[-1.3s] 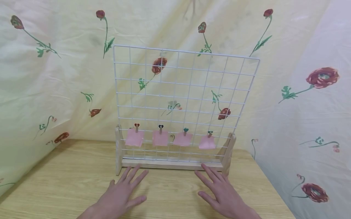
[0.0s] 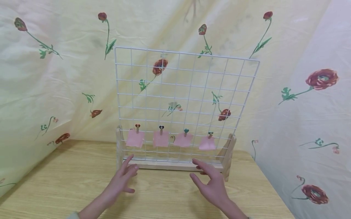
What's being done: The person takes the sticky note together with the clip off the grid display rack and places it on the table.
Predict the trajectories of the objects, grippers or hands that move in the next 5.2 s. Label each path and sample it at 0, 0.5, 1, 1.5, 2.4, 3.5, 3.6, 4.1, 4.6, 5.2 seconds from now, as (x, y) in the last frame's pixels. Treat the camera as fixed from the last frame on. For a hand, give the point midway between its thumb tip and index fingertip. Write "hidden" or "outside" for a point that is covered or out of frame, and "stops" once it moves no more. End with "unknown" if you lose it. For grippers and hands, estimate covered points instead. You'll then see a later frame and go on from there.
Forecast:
left hand: (141, 160) (138, 157) (136, 155) (136, 151) (135, 148) stops
right hand: (197, 168) (190, 162) (178, 153) (164, 145) (147, 133) (143, 126) (143, 126) (143, 127) (142, 125) (143, 123)

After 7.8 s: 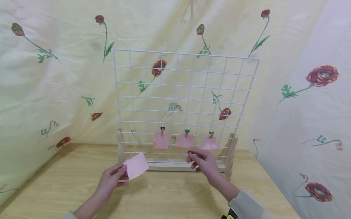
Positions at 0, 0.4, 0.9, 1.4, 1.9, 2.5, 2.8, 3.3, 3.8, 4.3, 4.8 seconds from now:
pink sticky note: (136, 166) (138, 171) (139, 175) (137, 178) (135, 182) (134, 185) (134, 187) stops
wooden clip with red heart: (190, 153) (197, 162) (202, 168) (205, 175) (209, 178) (215, 183) (217, 187) (217, 187) stops
left hand: (132, 167) (134, 170) (135, 173) (133, 174) (132, 178) (131, 180) (131, 182) (131, 182) (131, 181) (131, 179) (135, 171)
right hand: (194, 154) (201, 162) (208, 168) (210, 173) (214, 178) (220, 184) (222, 186) (221, 185) (221, 185) (221, 184) (218, 177)

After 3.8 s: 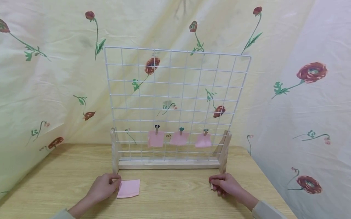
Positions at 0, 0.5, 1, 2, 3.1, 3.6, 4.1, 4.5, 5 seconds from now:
left hand: (126, 180) (126, 178) (130, 171) (148, 159) (153, 148) (154, 145) (155, 143) (156, 142) (156, 141)
right hand: (216, 181) (216, 180) (212, 173) (188, 155) (169, 138) (166, 133) (163, 129) (161, 127) (161, 125)

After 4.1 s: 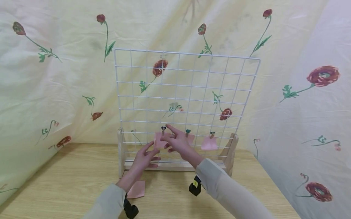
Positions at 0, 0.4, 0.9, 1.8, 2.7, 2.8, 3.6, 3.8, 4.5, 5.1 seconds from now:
pink sticky note: (160, 141) (160, 141) (160, 141) (160, 141) (160, 141) (160, 141) (159, 142) (159, 142) (159, 143) (159, 149)

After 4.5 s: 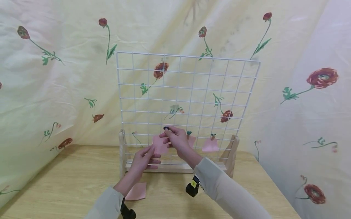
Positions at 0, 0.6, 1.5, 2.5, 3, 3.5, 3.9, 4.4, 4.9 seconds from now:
pink sticky note: (160, 145) (160, 151) (161, 164) (161, 175) (162, 181) (162, 183) (162, 184) (162, 186) (162, 188)
wooden clip with black heart: (166, 129) (169, 134) (179, 149) (193, 165) (198, 173) (199, 176) (199, 178) (200, 181) (200, 183)
left hand: (160, 146) (160, 152) (160, 164) (160, 176) (161, 180) (161, 183) (162, 184) (161, 186) (162, 187)
right hand: (170, 129) (172, 133) (182, 150) (197, 167) (201, 174) (202, 177) (203, 179) (203, 183) (204, 184)

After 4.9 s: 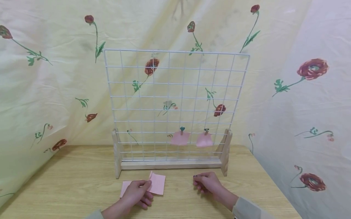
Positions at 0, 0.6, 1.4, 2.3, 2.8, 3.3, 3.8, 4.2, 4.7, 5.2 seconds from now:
left hand: (157, 184) (158, 185) (155, 184) (156, 179) (159, 176) (163, 171) (165, 167) (168, 163) (170, 159) (173, 156)
right hand: (199, 179) (199, 181) (200, 180) (201, 179) (200, 171) (199, 164) (196, 160) (194, 157) (194, 153) (194, 149)

